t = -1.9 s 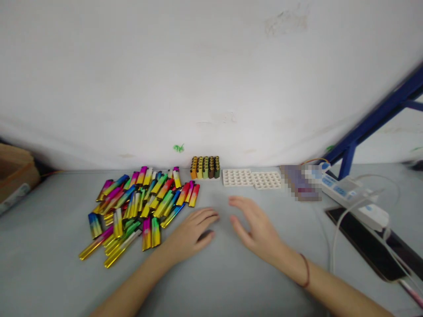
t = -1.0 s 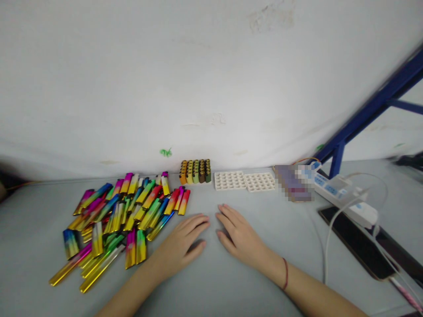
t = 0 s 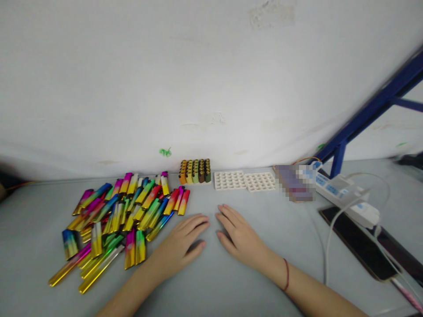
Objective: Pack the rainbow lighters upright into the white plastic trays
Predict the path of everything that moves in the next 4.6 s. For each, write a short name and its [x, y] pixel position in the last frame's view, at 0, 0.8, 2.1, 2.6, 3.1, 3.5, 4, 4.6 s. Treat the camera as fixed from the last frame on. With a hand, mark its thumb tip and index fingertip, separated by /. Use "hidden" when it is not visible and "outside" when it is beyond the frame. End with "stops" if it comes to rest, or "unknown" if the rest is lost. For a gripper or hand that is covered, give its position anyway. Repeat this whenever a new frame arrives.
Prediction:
white plastic tray: [229, 180] [229, 180] [230, 181] [225, 208] [220, 231] stops
red and gold lighter: [184, 202] [184, 202] [184, 202] [184, 202] [184, 202] [184, 202] [191, 198] [235, 210]
left hand: [202, 242]/[212, 225] [203, 245]/[213, 230] [155, 213]/[152, 209] [177, 221]/[179, 209] [203, 252]/[206, 215] [207, 261]/[209, 222] [208, 264]/[208, 222] [204, 259]/[206, 218]
right hand: [221, 233]/[215, 216] [222, 233]/[214, 218] [226, 210]/[228, 192] [231, 228]/[224, 224] [229, 248]/[224, 223] [192, 201]/[193, 205] [192, 201]/[193, 199] [234, 202]/[227, 210]

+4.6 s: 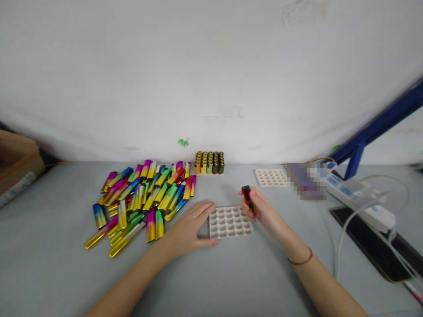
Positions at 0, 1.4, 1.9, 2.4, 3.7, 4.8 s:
red and gold lighter: [249, 199] [260, 202] [253, 192] [246, 202] [244, 197] [244, 197]
red and gold lighter: [188, 188] [188, 188] [188, 188] [188, 188] [189, 187] [253, 208]
left hand: [215, 243]/[218, 207] [213, 242]/[216, 207] [213, 238]/[215, 205] [213, 239]/[215, 203] [216, 238]/[216, 207] [211, 225]/[213, 198]
right hand: [249, 191]/[240, 200] [259, 189]/[257, 208] [251, 191]/[249, 193] [246, 204]/[242, 203] [188, 186]/[190, 188] [256, 204]/[243, 206]

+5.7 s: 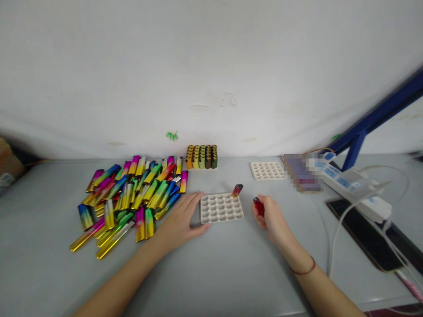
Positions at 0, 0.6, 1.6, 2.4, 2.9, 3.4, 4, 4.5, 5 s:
red and gold lighter: [258, 207] [257, 206] [249, 194] [239, 195] stops
green and gold lighter: [157, 195] [157, 195] [157, 195] [157, 195] [157, 195] [159, 192] [184, 205] [178, 208] [180, 211]
left hand: [206, 221]/[205, 194] [206, 221]/[205, 195] [206, 222]/[206, 194] [206, 222]/[207, 193] [208, 225]/[207, 194] [161, 190]/[158, 191] [191, 195]/[190, 200] [180, 196]/[179, 217] [182, 196]/[182, 218]
right hand: [256, 195]/[258, 214] [256, 194]/[256, 213] [252, 196]/[251, 189] [241, 198]/[242, 198] [233, 223]/[234, 190] [233, 221]/[234, 191] unknown

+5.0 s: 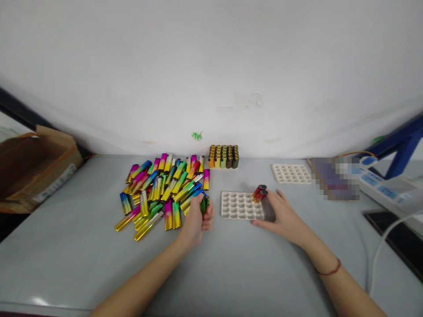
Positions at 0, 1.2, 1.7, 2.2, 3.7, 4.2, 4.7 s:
green and gold lighter: [204, 205] [254, 199] [259, 204] [261, 201] stops
magenta and gold lighter: [206, 180] [206, 180] [206, 180] [206, 180] [208, 176] [217, 185] [218, 197]
left hand: [207, 192]/[206, 213] [258, 204]/[258, 197] [262, 207]/[263, 201] [262, 202]/[258, 200] [207, 180]/[205, 176] [221, 181]/[216, 182] [217, 178]/[222, 200]

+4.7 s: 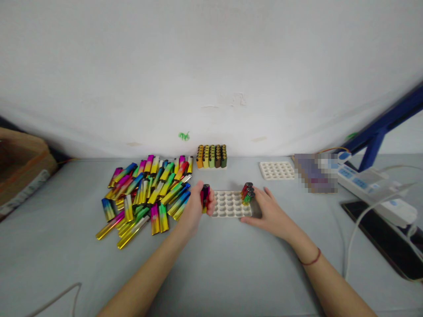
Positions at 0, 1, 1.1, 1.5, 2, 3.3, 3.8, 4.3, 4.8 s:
magenta and gold lighter: [206, 197] [208, 201] [209, 201] [210, 202] [218, 199] [246, 204] [248, 203] stops
left hand: [204, 179]/[210, 200] [209, 188]/[211, 208] [209, 188]/[211, 208] [210, 191]/[212, 209] [218, 189]/[222, 196] [257, 207]/[248, 206] [249, 205]/[244, 197] [208, 187]/[209, 182] [182, 188]/[180, 185]

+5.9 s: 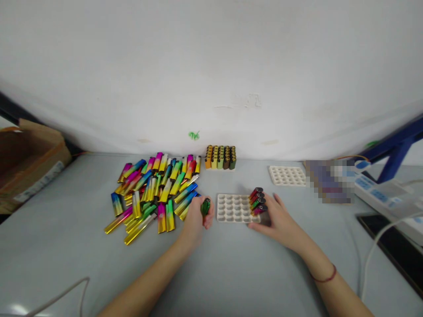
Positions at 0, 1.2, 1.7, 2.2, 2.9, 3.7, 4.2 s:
green and gold lighter: [206, 209] [216, 208] [254, 216] [259, 215] stops
blue and gold lighter: [188, 208] [188, 208] [188, 208] [188, 208] [188, 208] [197, 203] [205, 193]
left hand: [208, 199]/[209, 214] [214, 196]/[227, 205] [248, 216]/[251, 209] [255, 219]/[259, 212] [246, 213]/[248, 207] [201, 204]/[198, 201] [213, 193]/[209, 191]

